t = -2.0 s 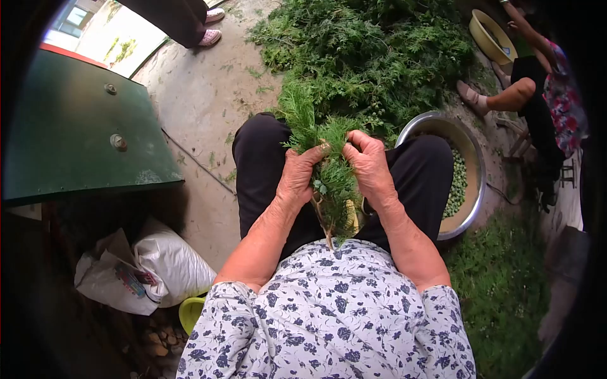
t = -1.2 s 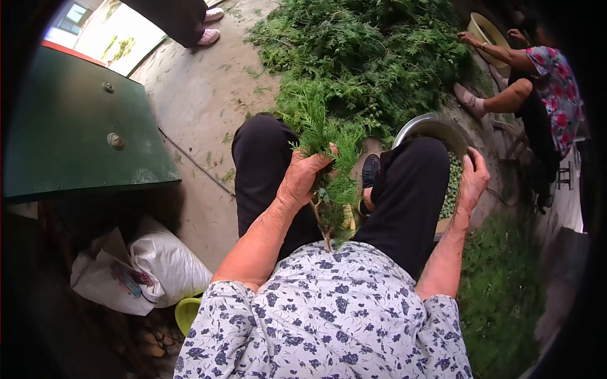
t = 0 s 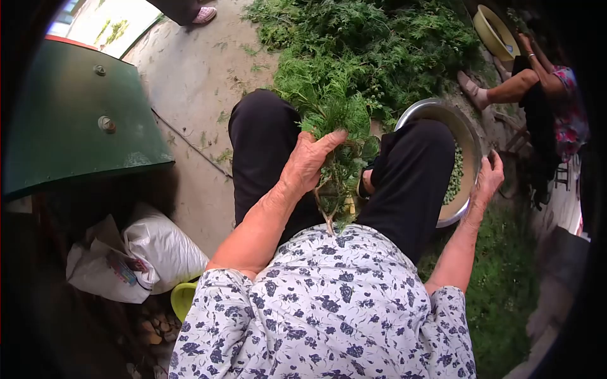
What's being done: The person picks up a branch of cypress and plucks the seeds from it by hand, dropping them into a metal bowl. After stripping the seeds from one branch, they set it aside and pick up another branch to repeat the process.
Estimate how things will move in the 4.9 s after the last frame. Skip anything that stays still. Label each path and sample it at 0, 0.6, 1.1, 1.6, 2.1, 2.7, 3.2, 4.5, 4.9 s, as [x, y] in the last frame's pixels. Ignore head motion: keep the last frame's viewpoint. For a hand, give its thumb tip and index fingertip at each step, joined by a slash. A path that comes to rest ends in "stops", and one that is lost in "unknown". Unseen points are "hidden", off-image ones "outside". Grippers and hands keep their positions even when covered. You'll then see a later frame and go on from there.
forked cypress branch: [332, 142] [338, 151] [335, 146] [328, 140] [330, 149] [326, 138] [317, 128] [338, 159] [340, 152]
left hand: [347, 133]/[349, 130] [342, 152]/[346, 134] [353, 152]/[356, 136] [343, 150]/[344, 131] [340, 150]/[343, 143] [328, 123]/[328, 123] [297, 95]/[298, 116] [357, 164]/[355, 145] [353, 161]/[352, 141]
right hand: [487, 156]/[492, 150] [367, 165]/[370, 145] [375, 140]/[368, 138] [399, 135]/[396, 126] [347, 152]/[345, 136] [471, 151]/[475, 142] [424, 142]/[424, 126] [383, 144]/[385, 136] [364, 153]/[360, 144]

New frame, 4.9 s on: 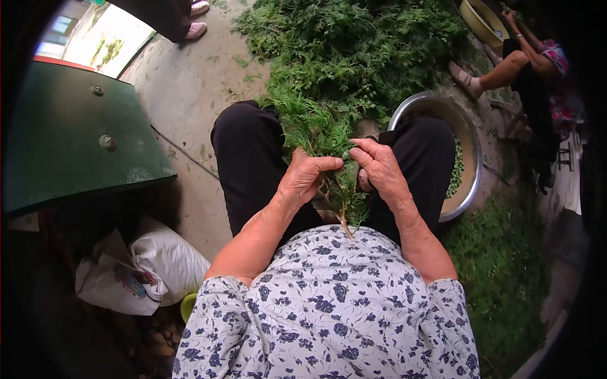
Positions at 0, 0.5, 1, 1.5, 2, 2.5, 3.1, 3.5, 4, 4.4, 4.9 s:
forked cypress branch: [329, 153] [329, 153] [326, 148] [329, 145] [328, 149] [320, 142] [313, 144] [314, 143] [314, 141] [316, 137] [323, 102]
left hand: [341, 161]/[340, 142] [341, 159]/[338, 140] [342, 161]/[339, 145] [341, 156]/[340, 145] [345, 159]/[342, 150] [327, 152]/[327, 145] [296, 120]/[295, 150] [295, 114]/[307, 132] [318, 122]/[324, 132] [305, 111]/[311, 133] [289, 63]/[299, 114]
right hand: [353, 152]/[349, 144] [352, 148]/[349, 145] [349, 159]/[352, 150] [350, 151]/[351, 143] [350, 151]/[350, 147] [390, 135]/[394, 127] [391, 138]/[393, 125] [354, 144]/[355, 133] [322, 167]/[320, 155] [432, 129]/[431, 117] [358, 140]/[348, 144]

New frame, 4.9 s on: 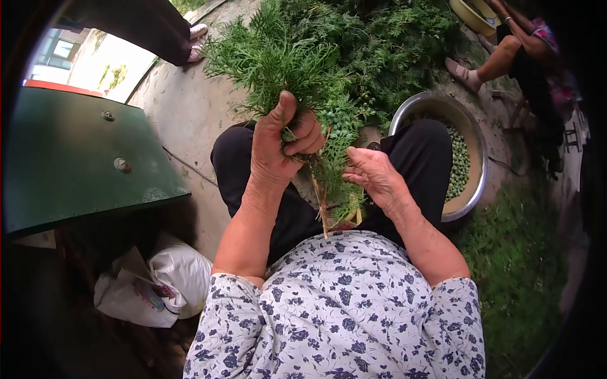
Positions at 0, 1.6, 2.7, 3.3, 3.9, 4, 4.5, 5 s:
forked cypress branch: [305, 118] [291, 48] [289, 36] [285, 39] [281, 41] [281, 41] [280, 39] [285, 47]
left hand: [271, 88]/[285, 131] [255, 45]/[255, 45] [280, 36]/[284, 33] [283, 36]/[282, 30] [277, 33]/[274, 30] [276, 34]/[274, 30] [280, 34]/[278, 32] [287, 36]/[287, 33]
right hand: [352, 148]/[343, 153] [308, 44]/[305, 37] [287, 26]/[292, 19] [293, 21]/[293, 18] [295, 20]/[291, 17] [296, 22]/[294, 18] [286, 26]/[283, 21] [287, 33]/[289, 34]

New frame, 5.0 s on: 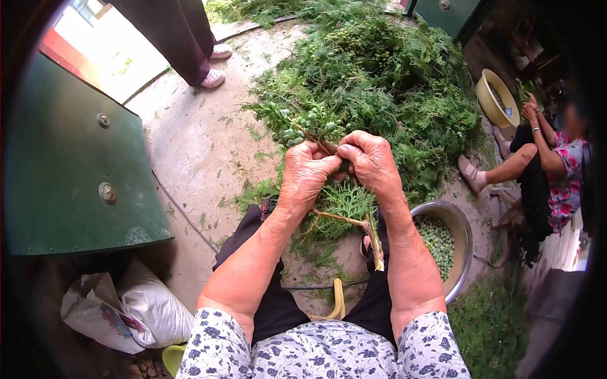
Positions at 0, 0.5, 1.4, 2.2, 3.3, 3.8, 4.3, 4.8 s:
forked cypress branch: [334, 169] [327, 166] [318, 156] [318, 163] [311, 146] [313, 147] [310, 154] [307, 160]
left hand: [341, 157]/[341, 151] [337, 154]/[336, 148] [327, 146]/[322, 142] [325, 155]/[322, 146] [311, 134]/[301, 122] [311, 135]/[298, 124] [309, 140]/[296, 131] [298, 139]/[303, 137]
right hand: [341, 149]/[342, 149] [338, 152]/[336, 147] [362, 124]/[360, 115] [331, 167]/[336, 158] [326, 157]/[324, 155] [333, 146]/[332, 140] [334, 140]/[334, 141] [359, 132]/[355, 132]

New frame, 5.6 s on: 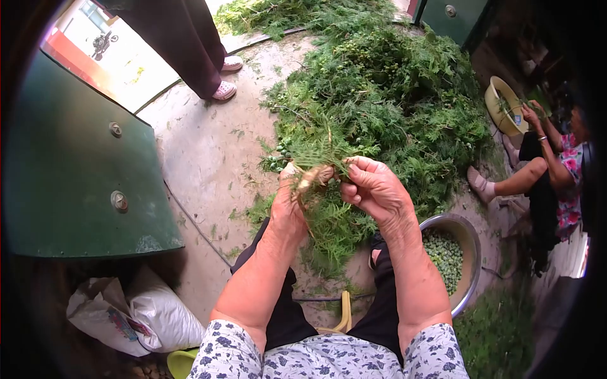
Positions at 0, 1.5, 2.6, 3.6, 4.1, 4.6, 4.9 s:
forked cypress branch: [318, 180] [325, 184] [340, 184] [348, 196] [347, 201] [342, 199] [341, 203]
left hand: [310, 167]/[321, 166] [304, 148]/[314, 149] [324, 157]/[332, 171] [349, 181]/[352, 169] [358, 182]/[360, 171] [352, 181]/[349, 171] [352, 181]/[351, 173]
right hand: [351, 166]/[345, 166] [440, 200]/[435, 195] [379, 159]/[375, 152] [373, 157]/[368, 156] [372, 160]/[364, 161] [378, 157]/[375, 153] [351, 175]/[353, 168]

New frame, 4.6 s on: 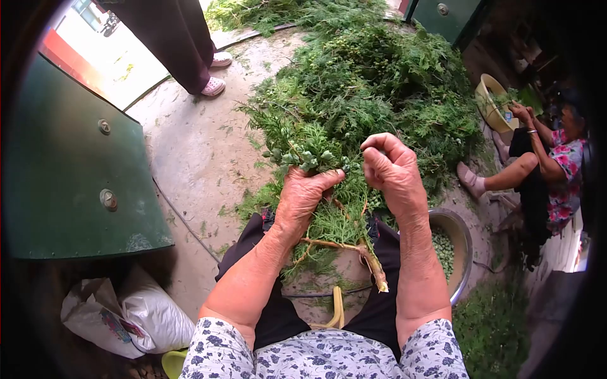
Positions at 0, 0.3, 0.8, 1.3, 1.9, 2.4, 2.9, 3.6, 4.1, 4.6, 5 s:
forked cypress branch: [332, 191] [332, 196] [330, 193] [327, 193] [331, 195] [313, 187] [321, 187] [311, 183] [322, 181] [307, 181] [316, 179]
left hand: [343, 174]/[339, 164] [342, 174]/[341, 166] [343, 169]/[344, 163] [336, 168]/[329, 165] [344, 172]/[340, 165] [327, 160]/[322, 160] [332, 164]/[330, 161] [313, 174]/[320, 165] [322, 186]/[335, 166] [309, 157]/[316, 155] [317, 157]/[321, 154]
right hand: [368, 149]/[365, 145] [341, 167]/[343, 160] [358, 154]/[351, 157] [384, 138]/[373, 137] [348, 154]/[346, 158] [372, 140]/[365, 133] [344, 161]/[340, 160] [442, 236]/[441, 235] [393, 178]/[391, 168] [325, 178]/[323, 169] [333, 165]/[336, 153]

